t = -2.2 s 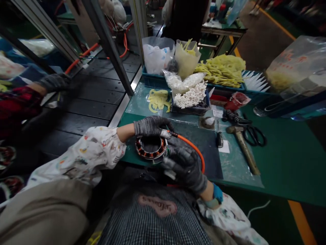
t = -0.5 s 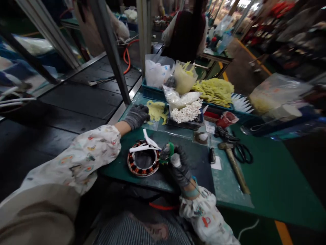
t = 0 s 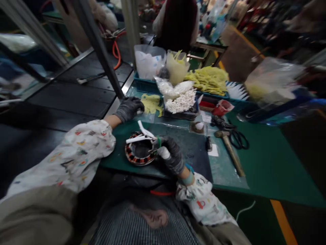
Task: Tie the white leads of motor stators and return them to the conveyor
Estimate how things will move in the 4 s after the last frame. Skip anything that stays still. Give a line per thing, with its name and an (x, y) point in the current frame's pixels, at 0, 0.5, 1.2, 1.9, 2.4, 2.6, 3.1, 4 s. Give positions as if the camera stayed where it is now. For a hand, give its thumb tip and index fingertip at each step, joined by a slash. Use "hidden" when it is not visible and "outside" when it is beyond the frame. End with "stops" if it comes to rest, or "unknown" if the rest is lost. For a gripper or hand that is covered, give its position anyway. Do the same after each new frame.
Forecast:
motor stator with white leads and orange cable: (141, 148) (143, 149) (140, 150) (143, 159) (145, 159) (149, 162) (152, 163) (162, 161)
curved green circuit board: (158, 143) (169, 140) (132, 152) hidden hidden hidden hidden hidden
curved yellow insulating strip: hidden (149, 156) (127, 155) hidden hidden hidden hidden hidden
left hand: (146, 109)/(142, 110) (143, 157)/(146, 156) (117, 154)/(124, 154) (138, 180)/(145, 145) (142, 177)/(144, 145) (147, 176)/(151, 144) (146, 177)/(153, 149) (163, 172)/(162, 148)
right hand: (156, 147)/(155, 146) (171, 136)/(163, 138) (137, 156)/(132, 149) (147, 178)/(136, 167) (151, 184)/(143, 174) (158, 172)/(150, 158) (154, 173)/(155, 152) (167, 171)/(162, 164)

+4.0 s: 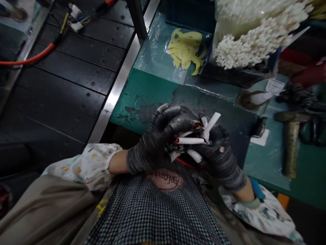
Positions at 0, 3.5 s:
motor stator with white leads and orange cable: (187, 137) (173, 112)
left hand: (188, 152)/(195, 125) (177, 130)/(176, 125)
right hand: (189, 147)/(186, 139) (176, 118)/(176, 110)

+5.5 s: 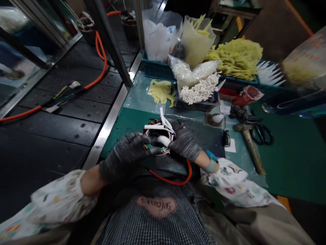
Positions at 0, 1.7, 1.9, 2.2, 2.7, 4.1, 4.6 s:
small white glue bottle: (217, 118) (217, 118) (217, 118) (217, 118) (217, 118) (218, 118) (176, 156)
curved green circuit board: hidden (168, 141) (170, 141) (167, 143) (169, 131) (165, 142) (163, 139)
left hand: (147, 149)/(160, 149) (161, 154)/(158, 148) (161, 154)/(159, 148) (158, 155)/(160, 148) (158, 153)/(161, 146) (148, 136)/(151, 122) (154, 128)/(155, 117)
right hand: (165, 132)/(164, 118) (190, 177)/(183, 172) unknown

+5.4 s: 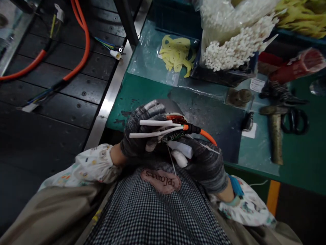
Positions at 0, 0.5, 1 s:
motor stator with white leads and orange cable: (168, 129) (185, 125) (195, 115)
small white glue bottle: (181, 148) (205, 142) (219, 127)
curved green circuit board: (174, 136) (190, 130) hidden
left hand: (159, 137)/(170, 118) (186, 124)/(197, 107) (207, 103)/(203, 98)
right hand: (175, 149)/(170, 143) (195, 142)/(192, 135) (208, 127)/(207, 121)

